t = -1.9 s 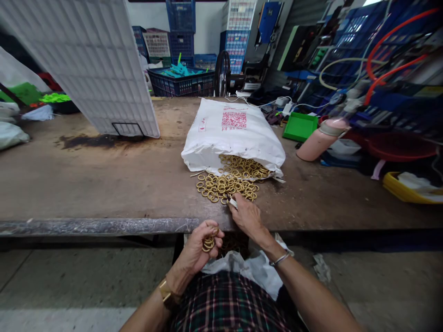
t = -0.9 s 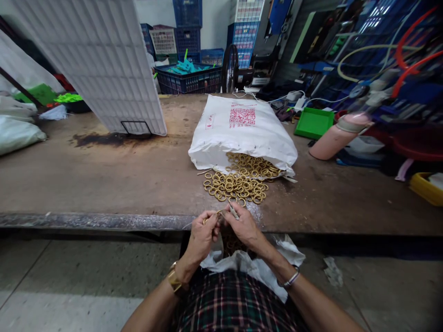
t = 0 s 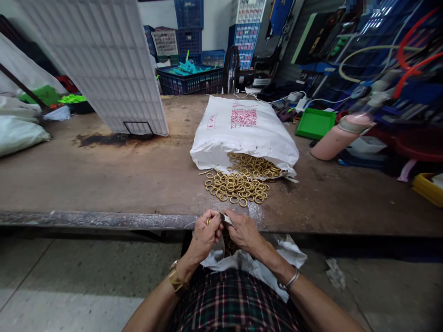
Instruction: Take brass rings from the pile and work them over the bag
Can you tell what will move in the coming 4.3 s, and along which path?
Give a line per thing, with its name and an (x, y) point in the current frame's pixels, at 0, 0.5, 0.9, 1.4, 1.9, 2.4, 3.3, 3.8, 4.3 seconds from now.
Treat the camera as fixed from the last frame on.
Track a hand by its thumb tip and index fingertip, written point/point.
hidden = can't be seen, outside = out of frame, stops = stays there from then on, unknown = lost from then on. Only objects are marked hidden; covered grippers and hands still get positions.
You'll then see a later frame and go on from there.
small knife with white-wrapped handle: (227, 219) (230, 215) (246, 201) (244, 201) (229, 214) (232, 210) (230, 215) (227, 214) (224, 219)
handful of brass rings: (208, 221) (210, 229) (213, 236) (212, 233) (208, 222) (207, 223) (208, 225) (209, 226) (206, 224)
left hand: (222, 214)/(221, 221) (225, 223)/(224, 231) (220, 219)/(220, 225) (219, 217)/(217, 222) (222, 216)/(221, 223) (219, 214)/(220, 220) (219, 214)/(220, 221) (223, 218)/(222, 226) (219, 217)/(218, 224)
right hand: (229, 223)/(224, 223) (238, 221)/(232, 216) (243, 202)/(247, 199) (244, 203)/(243, 200) (223, 214)/(222, 217) (222, 211)/(225, 221) (227, 217)/(223, 220) (231, 219)/(225, 217) (227, 224)/(221, 221)

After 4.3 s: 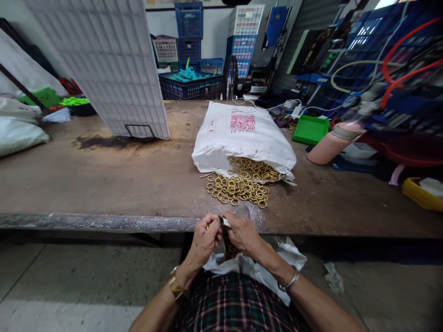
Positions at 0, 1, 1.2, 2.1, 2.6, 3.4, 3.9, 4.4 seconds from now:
small knife with white-wrapped handle: (226, 221) (239, 198) (240, 201) (237, 208) (235, 211) (237, 209) stops
handful of brass rings: (208, 226) (212, 236) (213, 234) (210, 224) (209, 219) (211, 218) hidden hidden
brass ring: hidden hidden (235, 205) (224, 213) stops
left hand: (221, 218)/(220, 226) (221, 221)/(220, 219) (220, 219)/(218, 224) (223, 208)/(222, 213) (223, 210)/(222, 218) (224, 210)/(225, 217) stops
right hand: (229, 226)/(222, 224) (240, 201)/(241, 200) (241, 203)/(241, 202) (229, 210)/(229, 212) (225, 211)/(226, 218) (228, 207)/(227, 215) stops

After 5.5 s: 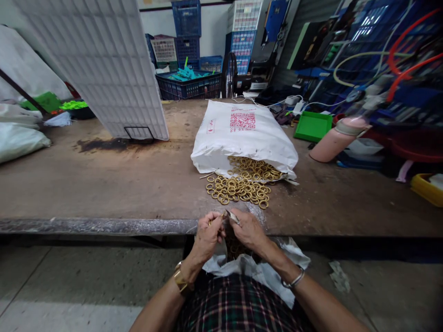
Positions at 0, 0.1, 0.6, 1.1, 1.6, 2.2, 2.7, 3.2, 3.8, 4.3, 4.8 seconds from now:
small knife with white-wrapped handle: (233, 217) (228, 220) (238, 209) (239, 208) (235, 215) (235, 214) (238, 215) (269, 202) (266, 206) (261, 208) (256, 211)
handful of brass rings: (210, 224) (211, 223) (218, 239) (226, 257) hidden hidden hidden hidden hidden hidden hidden
brass ring: (225, 216) (224, 218) (236, 232) hidden hidden hidden hidden hidden hidden hidden hidden
left hand: (223, 216)/(224, 221) (223, 217)/(224, 221) (234, 234)/(235, 239) (233, 243)/(233, 246) (237, 242)/(235, 243) (229, 248)/(228, 244) unknown
right hand: (232, 219)/(230, 223) (232, 224)/(227, 223) (241, 214)/(238, 213) (241, 212)/(237, 211) (241, 218)/(235, 214) (244, 219)/(235, 214) (244, 217)/(235, 211) (267, 202)/(269, 198) (269, 207)/(267, 204) unknown

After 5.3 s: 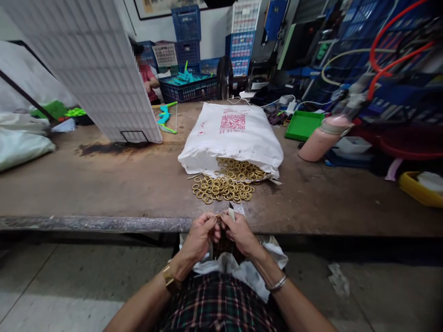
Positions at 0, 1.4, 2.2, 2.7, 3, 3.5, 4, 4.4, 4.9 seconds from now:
small knife with white-wrapped handle: (231, 212) (225, 217) (219, 225) (217, 226) (216, 226) (211, 201) (209, 200) (221, 209) (218, 215)
brass ring: (218, 217) (213, 225) (212, 223) (210, 225) (208, 226) (201, 227) hidden hidden hidden
left hand: (218, 216)/(217, 221) (215, 223)/(214, 229) (212, 222)/(211, 230) (211, 223)/(209, 230) (210, 228)/(209, 238) (202, 225)/(203, 227) (198, 218)/(198, 222) (205, 223)/(209, 215) (204, 224)/(210, 223)
right hand: (221, 213)/(223, 222) (215, 218)/(216, 228) (221, 229)/(215, 230) (222, 232)/(214, 227) (221, 230)/(215, 226) (212, 205)/(212, 198) (212, 203)/(210, 199) (212, 214)/(212, 217) (208, 218)/(209, 226)

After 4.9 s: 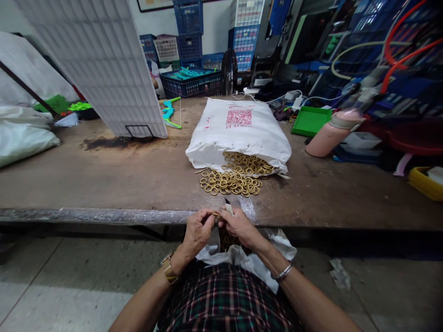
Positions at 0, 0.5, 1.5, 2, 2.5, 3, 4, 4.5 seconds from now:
small knife with white-wrapped handle: (228, 207) (228, 208) (219, 219) (221, 210) (214, 191) (224, 195) (219, 206) (218, 213)
handful of brass rings: hidden hidden hidden hidden (201, 235) (199, 225) hidden hidden
brass ring: hidden hidden hidden hidden hidden (213, 200) (210, 211) (208, 210)
left hand: (215, 216)/(220, 215) (218, 217)/(219, 222) (212, 215)/(211, 223) (217, 223)/(216, 233) (208, 215)/(209, 220) (204, 209)/(204, 211) (209, 212)/(210, 219) (205, 209)/(206, 217)
right hand: (219, 210)/(219, 218) (218, 211)/(219, 221) (224, 225)/(216, 222) (227, 215)/(222, 213) (215, 194)/(215, 189) (216, 196)/(215, 198) (211, 208)/(213, 215) (216, 213)/(214, 217)

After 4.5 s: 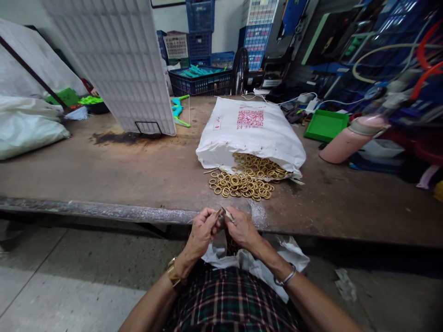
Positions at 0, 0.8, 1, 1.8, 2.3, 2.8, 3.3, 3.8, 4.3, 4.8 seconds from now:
small knife with white-wrapped handle: (228, 216) (222, 194) (218, 190) (229, 196) (232, 202) (229, 206) (225, 209) (221, 215) (217, 188) (212, 186)
handful of brass rings: hidden (205, 231) (201, 230) hidden hidden hidden hidden hidden (201, 228) (198, 223)
brass ring: (220, 212) (210, 216) hidden hidden hidden hidden hidden hidden hidden hidden
brass ring: hidden hidden hidden (224, 192) (221, 212) (218, 210) (215, 209) (215, 212) (207, 214) hidden
left hand: (217, 212)/(217, 219) (211, 213)/(212, 221) (207, 212)/(208, 213) (212, 209)/(213, 207) (219, 213)/(224, 209) (218, 209)/(219, 218) (215, 208)/(214, 216) (216, 212)/(214, 220) (207, 210)/(209, 218) (201, 210)/(203, 213)
right hand: (227, 216)/(224, 220) (225, 199)/(224, 194) (219, 192)/(221, 188) (226, 197)/(224, 197) (223, 206)/(221, 210) (219, 206)/(222, 212) (224, 211)/(221, 215) (227, 216)/(221, 213) (217, 192)/(217, 187) (212, 187)/(213, 185)

